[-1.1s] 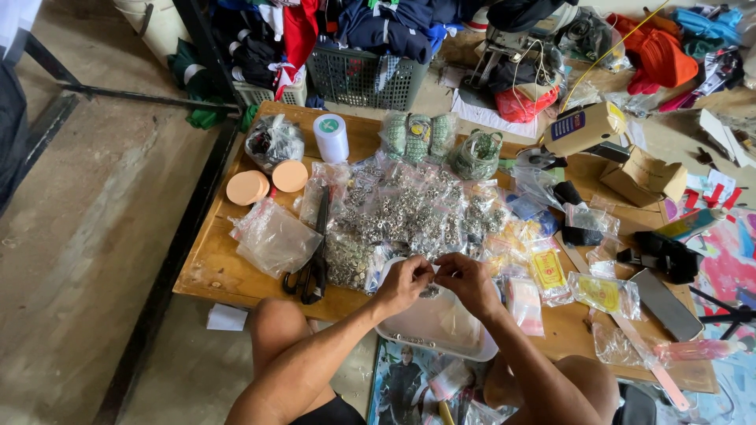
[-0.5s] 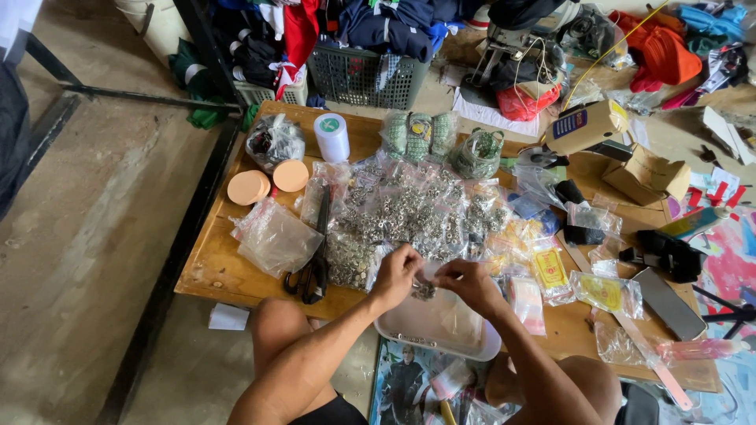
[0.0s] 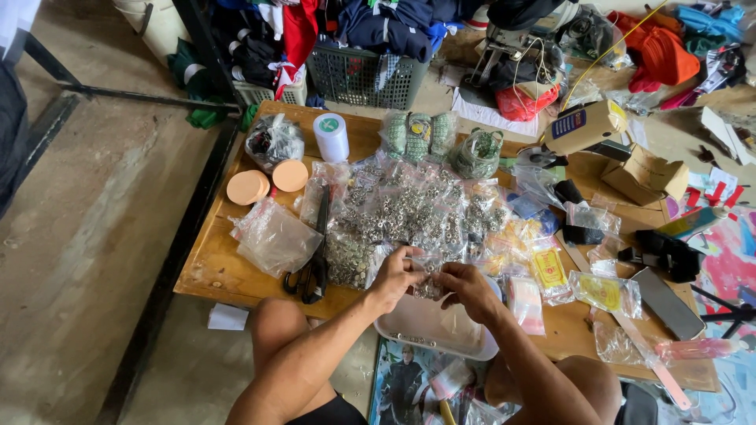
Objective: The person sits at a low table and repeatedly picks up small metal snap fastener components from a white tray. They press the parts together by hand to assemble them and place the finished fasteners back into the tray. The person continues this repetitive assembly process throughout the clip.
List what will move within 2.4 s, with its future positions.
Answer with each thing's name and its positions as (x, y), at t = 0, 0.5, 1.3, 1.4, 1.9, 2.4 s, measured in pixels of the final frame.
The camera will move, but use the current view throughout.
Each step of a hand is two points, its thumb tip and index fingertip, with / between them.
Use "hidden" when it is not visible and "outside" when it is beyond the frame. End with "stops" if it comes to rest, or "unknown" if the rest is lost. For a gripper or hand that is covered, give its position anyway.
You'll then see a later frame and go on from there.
left hand: (427, 270)/(421, 254) (433, 276)/(427, 277) (414, 270)/(414, 275) (412, 271)/(410, 273) (398, 283)/(412, 259) (403, 283)/(409, 272)
right hand: (432, 277)/(435, 282) (433, 272)/(439, 278) (451, 241)/(449, 233) (450, 248)/(448, 241) (408, 319)/(400, 313) (439, 322)/(430, 324)

